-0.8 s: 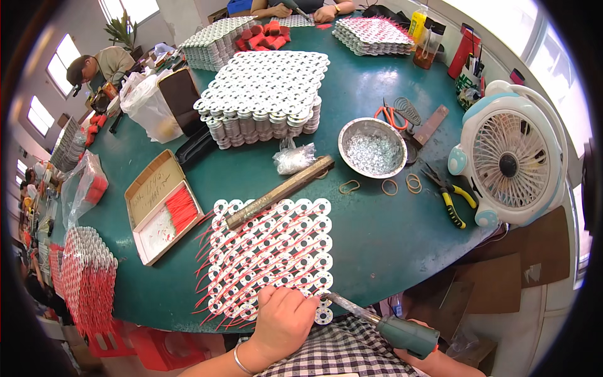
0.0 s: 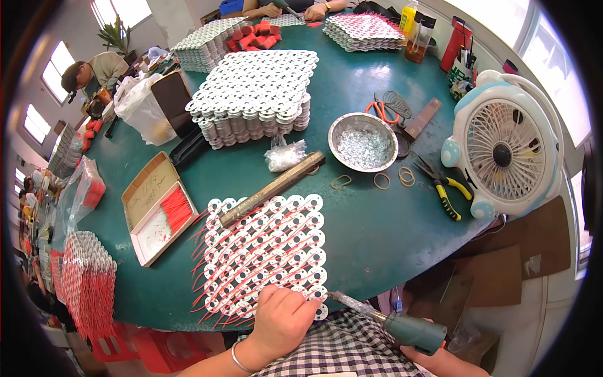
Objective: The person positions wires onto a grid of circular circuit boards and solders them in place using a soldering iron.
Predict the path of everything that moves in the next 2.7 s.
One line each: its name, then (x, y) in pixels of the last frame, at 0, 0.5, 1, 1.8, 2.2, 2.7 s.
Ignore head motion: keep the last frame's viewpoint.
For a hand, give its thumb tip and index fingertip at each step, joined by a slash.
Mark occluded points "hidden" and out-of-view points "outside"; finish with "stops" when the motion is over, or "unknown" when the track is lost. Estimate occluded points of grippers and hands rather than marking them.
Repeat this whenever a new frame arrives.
green soldering iron gun: (407, 331) (400, 332) (419, 329) (402, 338) (442, 297) (424, 292)
left hand: (312, 307)/(317, 304) (314, 307)/(318, 304) (309, 314)/(310, 312) (308, 319)/(311, 316) (309, 316)/(310, 310) (182, 205)/(182, 200)
right hand: (400, 345)/(397, 332) (394, 349)/(393, 330) (403, 347)/(402, 333) (393, 351)/(394, 340) (429, 320)/(419, 304) (411, 313)/(411, 305)

